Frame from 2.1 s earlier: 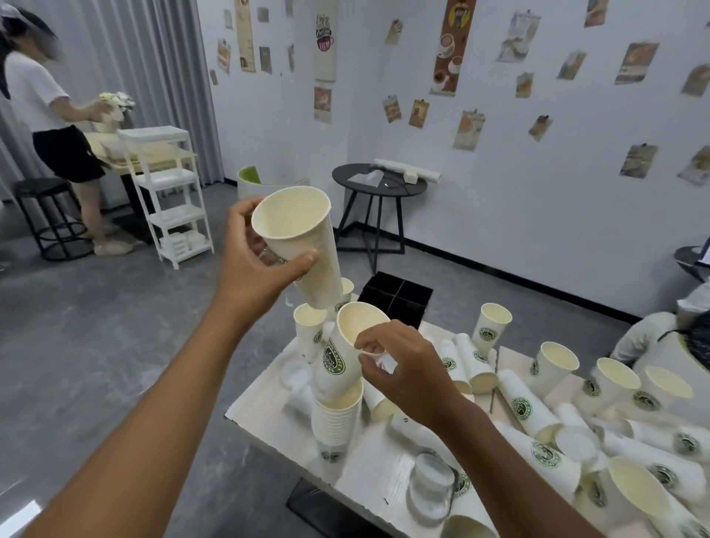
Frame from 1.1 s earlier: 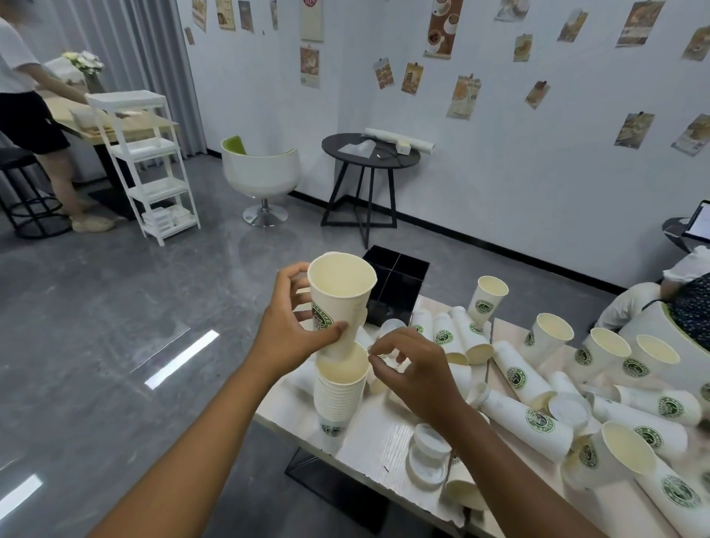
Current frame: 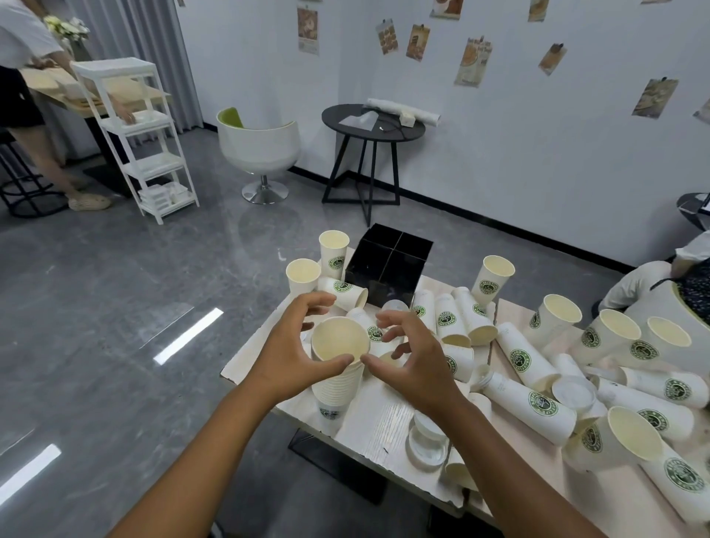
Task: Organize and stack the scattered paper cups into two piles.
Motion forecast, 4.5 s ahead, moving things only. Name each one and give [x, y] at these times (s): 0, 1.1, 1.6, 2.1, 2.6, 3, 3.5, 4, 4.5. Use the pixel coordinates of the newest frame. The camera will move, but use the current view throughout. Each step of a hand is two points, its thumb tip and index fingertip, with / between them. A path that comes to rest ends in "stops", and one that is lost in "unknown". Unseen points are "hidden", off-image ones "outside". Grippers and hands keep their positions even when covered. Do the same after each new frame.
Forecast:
white paper cup with green logo: [612, 441] [612, 441] [615, 436] [606, 430] [624, 360] [550, 260] [384, 271] [350, 320] [351, 353]
white paper cup with green logo: [530, 408] [530, 408] [510, 394] [523, 397] [563, 354] [443, 209] [292, 142] [296, 173] [330, 283]
left hand: [353, 360]/[333, 299] [579, 431]/[584, 398] [563, 447]/[570, 410] [592, 450]/[589, 409] [597, 389]/[590, 334] [470, 231]/[452, 170] [312, 136]/[261, 66] [306, 166]/[260, 91] [344, 292]/[318, 221]
right hand: [364, 359]/[378, 317] [649, 462]/[674, 443] [630, 455]/[654, 418] [617, 447]/[645, 417] [620, 387]/[664, 341] [544, 276]/[575, 217] [383, 283]/[404, 221] [347, 337]/[364, 273] [360, 320]/[384, 252]

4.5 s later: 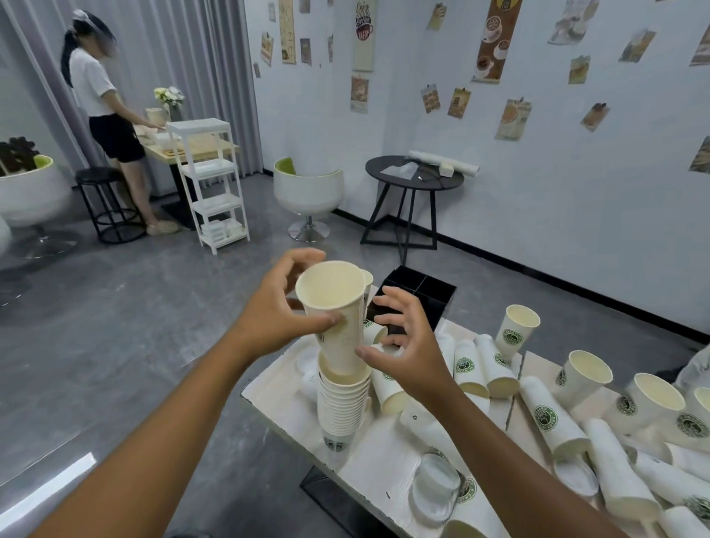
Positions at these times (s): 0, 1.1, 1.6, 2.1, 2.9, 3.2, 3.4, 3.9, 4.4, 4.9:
white paper cup with green logo: [516, 331] [516, 331] [516, 331] [516, 331] [529, 317] [543, 282] [530, 258] [420, 247] [304, 236] [287, 238]
white paper cup with green logo: [581, 378] [581, 378] [581, 378] [581, 378] [592, 359] [616, 315] [601, 293] [495, 290] [376, 299] [343, 350]
left hand: [340, 320]/[325, 258] [468, 323]/[476, 270] [558, 329]/[580, 283] [535, 332]/[539, 293] [535, 329]/[530, 297] [548, 298]/[543, 262] [536, 274]/[528, 232] [434, 260]/[414, 204] [318, 249]/[294, 185] [298, 249]/[275, 175]
right hand: [355, 347]/[384, 289] [507, 379]/[542, 339] [623, 390]/[651, 362] [580, 379]/[614, 350] [577, 364]/[607, 346] [599, 321]/[632, 298] [583, 303]/[616, 270] [482, 303]/[505, 250] [370, 302]/[398, 248] [331, 362]/[363, 289]

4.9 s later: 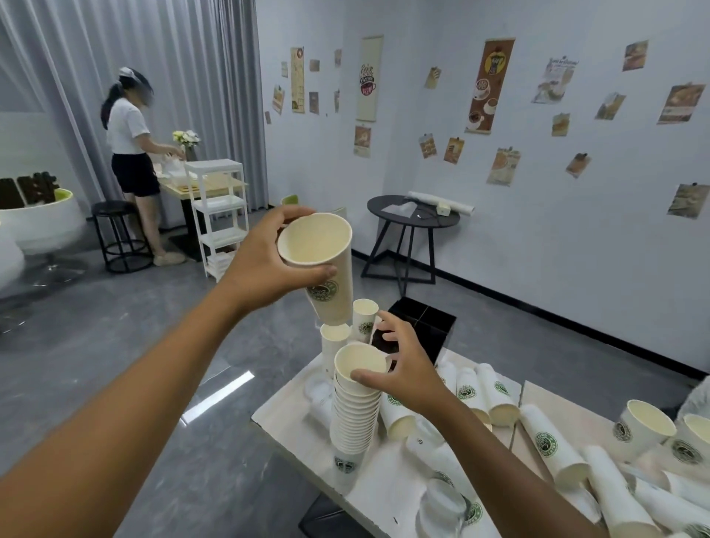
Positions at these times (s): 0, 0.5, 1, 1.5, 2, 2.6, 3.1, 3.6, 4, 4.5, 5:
white paper cup with green logo: [322, 264] [357, 334] [361, 366] [359, 378] hidden hidden hidden hidden hidden hidden hidden
white paper cup with green logo: [616, 491] [616, 491] [616, 491] [616, 491] [616, 491] [616, 491] [616, 491] [620, 487] [663, 517] [619, 490] [560, 465]
left hand: [332, 273]/[313, 214] [370, 346]/[361, 286] [349, 371]/[348, 329] [347, 390]/[351, 356] [418, 382]/[424, 350] [534, 443]/[537, 416] [612, 478]/[609, 449] [605, 484]/[604, 453] [647, 528]/[645, 482] [607, 515]/[616, 460] [568, 491]/[551, 435]
right hand: [351, 373]/[377, 311] [369, 361]/[397, 303] [359, 374]/[375, 329] [360, 394]/[370, 359] [429, 411]/[445, 376] [583, 463]/[603, 440] [630, 512]/[656, 490] [614, 511]/[641, 504] [660, 531]/[699, 508] [607, 499]/[639, 464] [591, 483]/[602, 465]

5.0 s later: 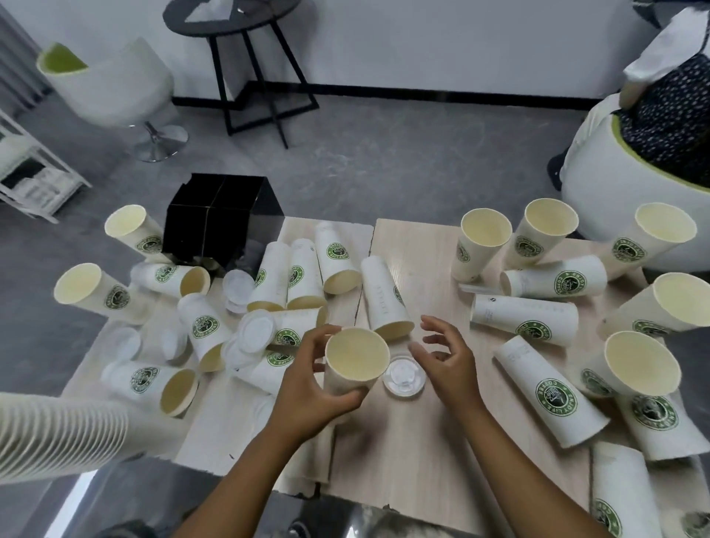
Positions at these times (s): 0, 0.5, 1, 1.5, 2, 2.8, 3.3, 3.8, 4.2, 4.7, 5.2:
white paper cup with green logo: [354, 364] [335, 347] [321, 333] [142, 325] outside hidden hidden outside outside hidden hidden
white paper cup with green logo: [385, 296] [381, 295] [394, 307] [262, 318] outside outside outside hidden hidden hidden hidden
left hand: [363, 391]/[339, 333] [349, 378]/[316, 320] [336, 368]/[304, 308] [168, 379]/[79, 295] unknown
right hand: [411, 345]/[423, 320] [401, 329]/[393, 307] [415, 290]/[408, 285] [282, 273]/[271, 272] outside outside outside outside outside [108, 469]/[116, 383] [191, 468]/[187, 401]

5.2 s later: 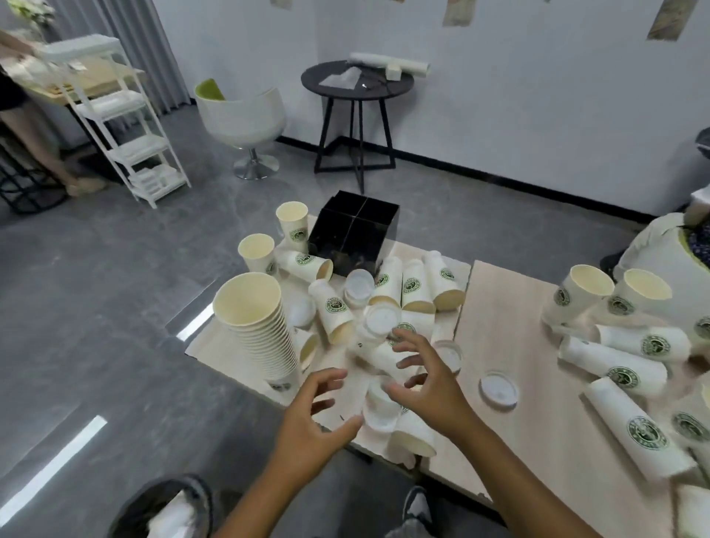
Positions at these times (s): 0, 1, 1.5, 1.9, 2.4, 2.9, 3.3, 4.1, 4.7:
tall stack of paper cups: [261, 331] [273, 324] [371, 271] [519, 225] [532, 233] [529, 245] [529, 244] [538, 247] [538, 247]
white paper cup with green logo: [385, 357] [385, 357] [385, 357] [385, 357] [385, 357] [385, 357] [385, 357] [385, 357] [401, 370]
left hand: [360, 417]/[345, 374] [268, 364]/[245, 308] [356, 304]/[339, 241] [514, 243]/[500, 184] [527, 252]/[521, 210] [527, 261]/[521, 223] [535, 259]/[520, 216] [402, 338]/[404, 302] [400, 379]/[419, 354]
right hand: [383, 384]/[394, 332] [269, 363]/[291, 312] [360, 299]/[401, 255] [512, 242]/[564, 209] [537, 244]/[572, 222] [529, 260]/[567, 234] [529, 260]/[569, 235] [436, 352]/[449, 317] [423, 365]/[443, 326]

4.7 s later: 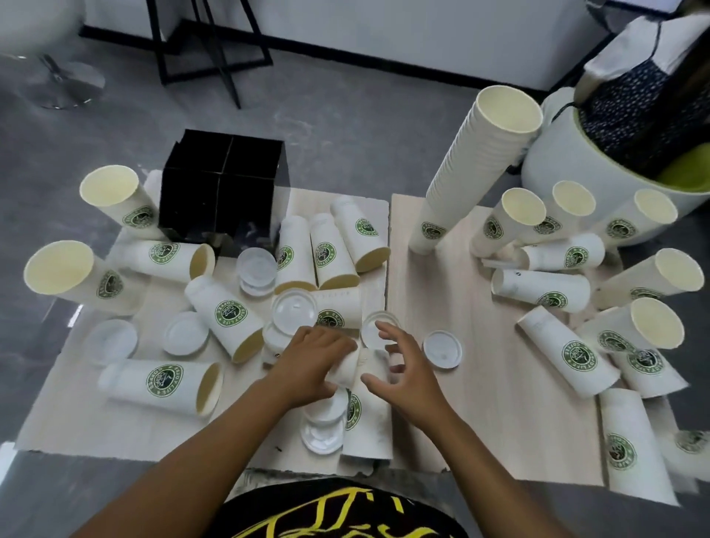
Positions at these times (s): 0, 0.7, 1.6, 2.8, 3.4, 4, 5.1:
white paper cup with green logo: [336, 364] [353, 341] [200, 385] [44, 420] [83, 408] [79, 400] [30, 432]
white paper cup with green logo: [163, 385] [163, 385] [163, 385] [162, 379] [112, 369] [18, 394] [27, 402]
left hand: [337, 389]/[353, 349] [354, 372]/[361, 310] [238, 424]/[156, 371] [60, 459]/[1, 404] [106, 443]/[46, 388] [110, 422]/[63, 367] [19, 344]/outside
right hand: [362, 376]/[377, 323] [377, 377]/[401, 327] [274, 405]/[269, 338] [175, 411]/[176, 352] [111, 404]/[111, 324] outside/[1, 335] [57, 353]/[69, 284]

